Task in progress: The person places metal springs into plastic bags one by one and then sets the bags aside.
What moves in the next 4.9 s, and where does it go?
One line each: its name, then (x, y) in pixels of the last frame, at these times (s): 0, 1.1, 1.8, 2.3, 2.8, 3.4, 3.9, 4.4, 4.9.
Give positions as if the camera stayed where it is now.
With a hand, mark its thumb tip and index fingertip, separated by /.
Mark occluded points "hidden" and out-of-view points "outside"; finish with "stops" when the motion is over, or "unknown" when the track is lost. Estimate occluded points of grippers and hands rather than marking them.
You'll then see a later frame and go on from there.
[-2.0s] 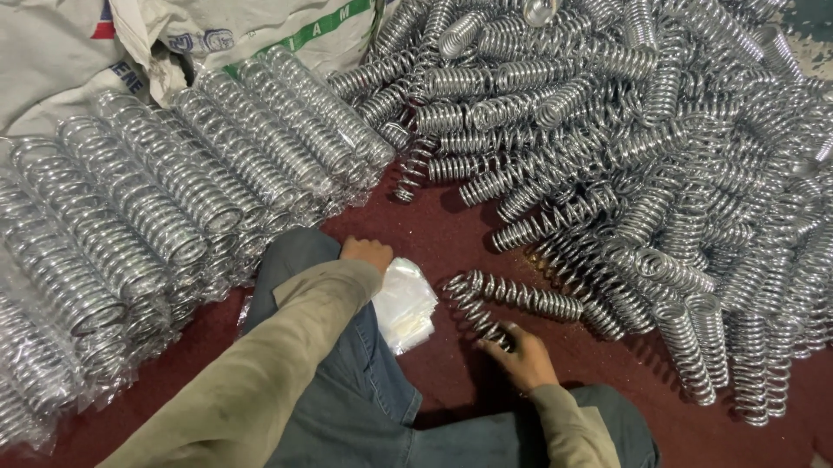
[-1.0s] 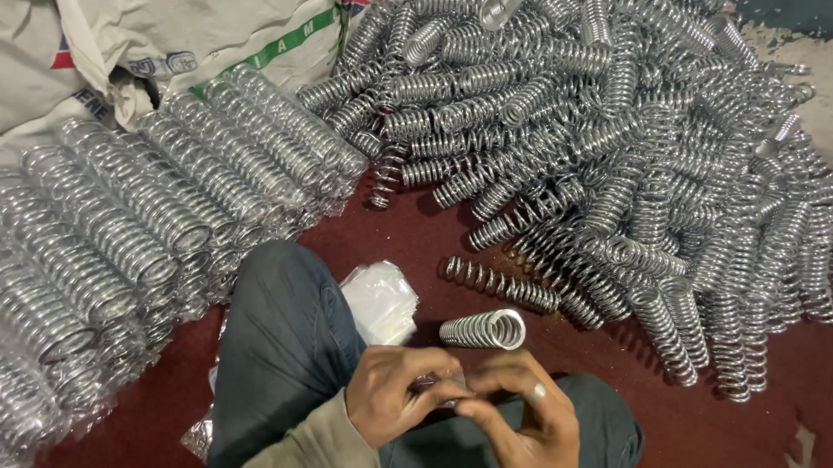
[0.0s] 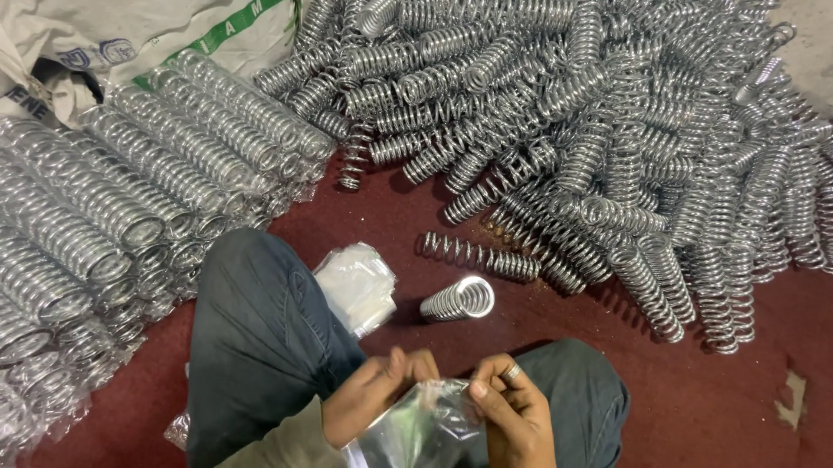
chrome coil spring: (458, 300) (458, 300) (458, 300) (470, 296) (474, 299) (464, 308) (438, 339) (428, 381) (285, 197)
clear plastic bag: (416, 429) (448, 361) (426, 372) (490, 333) (476, 293) (466, 304) (442, 339) (431, 380) (287, 197)
left hand: (400, 346)/(425, 404) (472, 276)/(468, 273) (458, 295)/(458, 301) (484, 259)/(482, 273) (439, 281)/(430, 280) (445, 328)/(457, 294) (466, 389)/(459, 322) (485, 394)/(497, 377) (363, 259)/(356, 225)
right hand: (475, 381)/(479, 388) (509, 268)/(505, 272) (496, 314)/(497, 322) (507, 284)/(502, 283) (467, 298)/(464, 300) (444, 331)/(454, 317) (490, 342)/(485, 330) (497, 380)/(484, 336) (472, 362)/(479, 346)

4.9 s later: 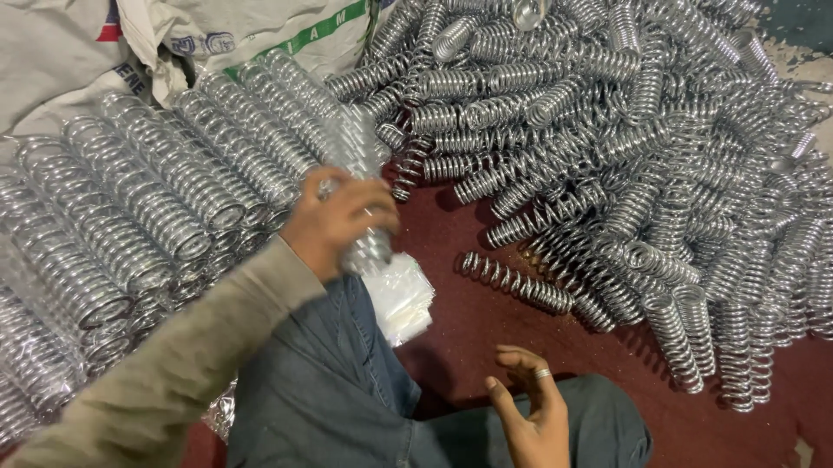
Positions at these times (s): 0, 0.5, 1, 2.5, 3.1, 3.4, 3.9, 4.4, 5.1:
chrome coil spring: (358, 189) (200, 137) (213, 125) stops
chrome coil spring: (515, 282) (511, 277) (503, 321) (484, 303) (484, 303) (474, 314) (484, 321) (472, 306) (463, 353)
clear plastic bag: (358, 189) (200, 136) (213, 125) stops
clear plastic bag: hidden (393, 292) (397, 284) (460, 421) (491, 374) (475, 323) (486, 320) (470, 310) (461, 356)
left hand: (398, 259)/(399, 226) (268, 202)/(268, 172) (379, 270)/(367, 250) (477, 418)/(474, 393) (485, 277)/(486, 289) (444, 301)/(443, 308) (440, 339)/(462, 306) (477, 346)/(457, 306) (495, 375)/(495, 378)
right hand: (491, 375)/(498, 361) (487, 287)/(510, 259) (482, 327)/(485, 296) (513, 369)/(518, 374) (521, 291)/(508, 292) (470, 317)/(475, 311) (493, 346)/(490, 344) (449, 378)/(480, 321) (507, 377)/(495, 311)

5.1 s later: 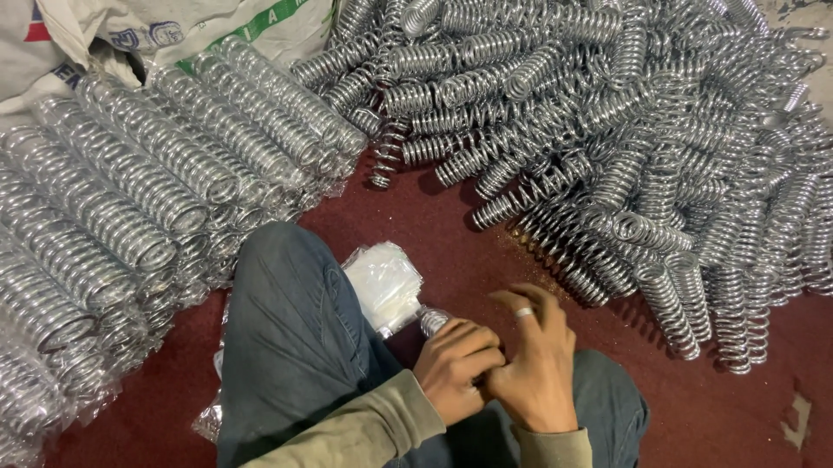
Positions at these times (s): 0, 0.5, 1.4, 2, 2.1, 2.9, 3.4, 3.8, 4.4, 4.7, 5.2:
chrome coil spring: (458, 348) (426, 310) (204, 119) (202, 112) stops
chrome coil spring: (387, 152) (387, 152) (387, 152) (389, 134) (395, 163) (490, 307) (493, 306) (490, 317) (490, 317) (490, 317) (476, 310)
clear plastic bag: (458, 348) (426, 310) (203, 119) (202, 112) stops
clear plastic bag: hidden hidden (385, 280) (385, 280) (385, 280) (392, 269) (408, 228) (450, 340) (456, 430) (452, 410) (456, 347)
left hand: (495, 365)/(495, 369) (459, 339)/(453, 299) (276, 179)/(267, 141) (368, 191)/(384, 157) (381, 207)/(391, 170) (362, 280)/(355, 260) (400, 213)/(394, 204) (468, 317)/(466, 300) (484, 379)/(477, 375) (462, 320)/(467, 344) (451, 294)/(449, 302)
right hand: (508, 365)/(491, 298) (477, 352)/(481, 318) (473, 363)/(473, 354) (447, 378)/(448, 362) (446, 376)/(445, 359) (464, 295)/(489, 284) (465, 297)/(520, 262) (512, 303)/(516, 304) (494, 366)/(498, 382) (495, 368)/(490, 368) (478, 314)/(472, 311)

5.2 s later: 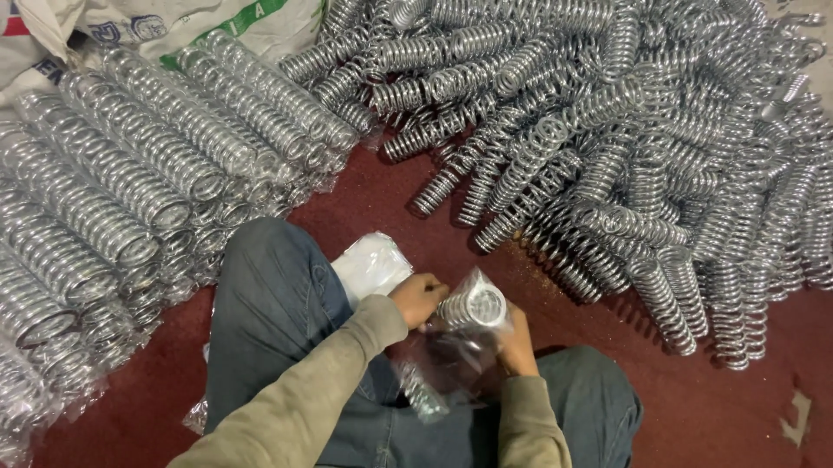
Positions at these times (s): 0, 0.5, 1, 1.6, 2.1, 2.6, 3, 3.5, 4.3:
chrome coil spring: (471, 307) (476, 310) (458, 271) (448, 336) (421, 310) (230, 102) (218, 98) stops
chrome coil spring: (528, 202) (528, 202) (528, 202) (528, 202) (528, 202) (528, 202) (528, 204) (494, 266) (451, 304)
clear plastic bag: (453, 344) (474, 321) (458, 271) (449, 336) (421, 310) (230, 102) (218, 98) stops
clear plastic bag: hidden hidden hidden hidden (425, 362) (425, 362) (425, 362) (419, 372) (236, 353)
left hand: (447, 291)/(445, 299) (431, 312)/(437, 279) (462, 322)/(443, 281) (481, 349)/(476, 335) (452, 339)/(447, 293) (293, 169)/(281, 120) (394, 352)/(377, 328) (386, 341)/(388, 344) (343, 297)/(313, 241)
right hand: (474, 310)/(468, 307) (472, 343)/(474, 336) (446, 348)/(470, 291) (456, 335)/(463, 340) (447, 337)/(469, 302) (452, 331)/(457, 308) (496, 222)/(527, 230) (461, 290)/(505, 289) (413, 317)/(438, 291)

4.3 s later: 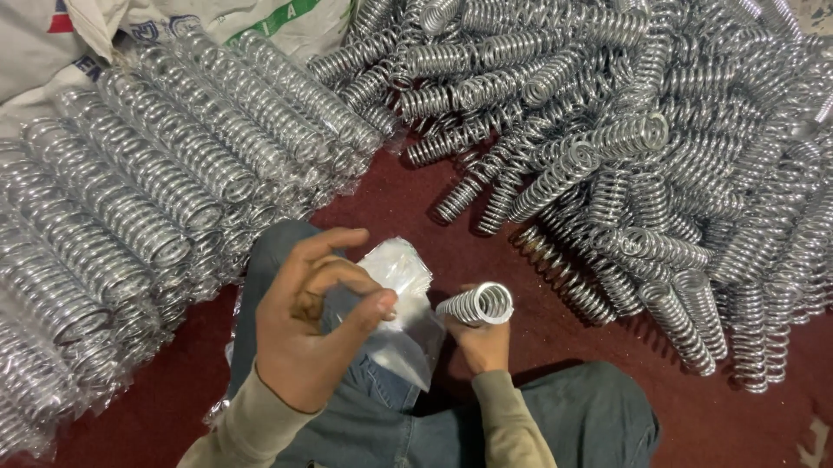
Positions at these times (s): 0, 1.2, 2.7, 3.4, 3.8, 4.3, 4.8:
chrome coil spring: (476, 306) (481, 298) (481, 306) (491, 374) (487, 404) (413, 127) (304, 81)
clear plastic bag: (391, 338) (471, 419) (487, 301) (513, 381) (497, 407) (426, 129) (308, 82)
left hand: (393, 293)/(365, 237) (475, 404)/(474, 405) (465, 327)/(463, 289) (494, 371)/(512, 334) (513, 425)/(529, 396) (399, 182)/(441, 147) (346, 147)/(342, 97)
right hand: (436, 316)/(461, 292) (517, 368)/(508, 380) (483, 333)/(479, 310) (479, 367)/(472, 361) (502, 409)/(508, 370) (490, 394)/(490, 378) (517, 312)/(519, 293)

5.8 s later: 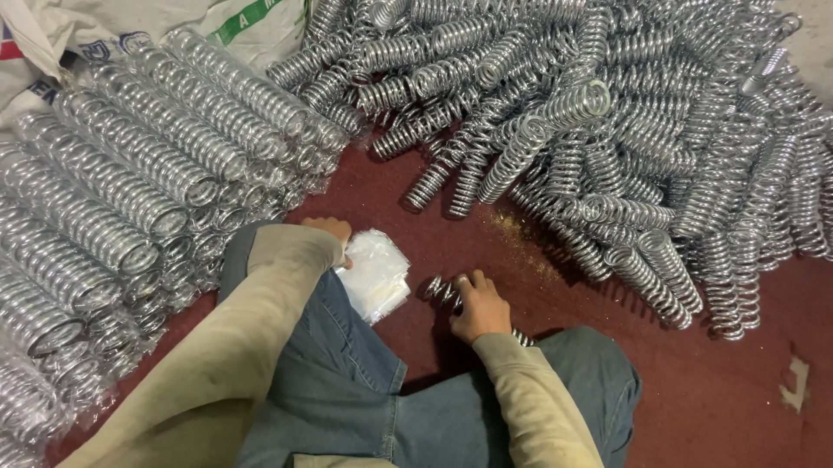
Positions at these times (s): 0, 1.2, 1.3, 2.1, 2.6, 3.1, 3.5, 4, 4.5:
chrome coil spring: (478, 316) (445, 292) (432, 305) (432, 305) (432, 305) (432, 319) (431, 321) (424, 297) (415, 373)
clear plastic bag: (370, 270) (368, 242) (376, 250) (414, 421) (418, 394) (432, 331) (429, 320) (429, 296) (434, 366)
left hand: (353, 264)/(341, 243) (356, 222)/(353, 207) (400, 227)/(387, 227) (432, 386)/(427, 393) (427, 307)/(429, 318) (411, 300)/(407, 305) (423, 330)/(427, 294) (435, 359)/(411, 302) (466, 358)/(464, 360)
right hand: (454, 320)/(459, 291) (428, 297)/(461, 261) (433, 291)/(474, 256) (466, 370)/(463, 382) (458, 307)/(462, 318) (434, 315)/(437, 311) (446, 332)/(445, 304) (430, 358)/(442, 309) (449, 366)/(457, 367)

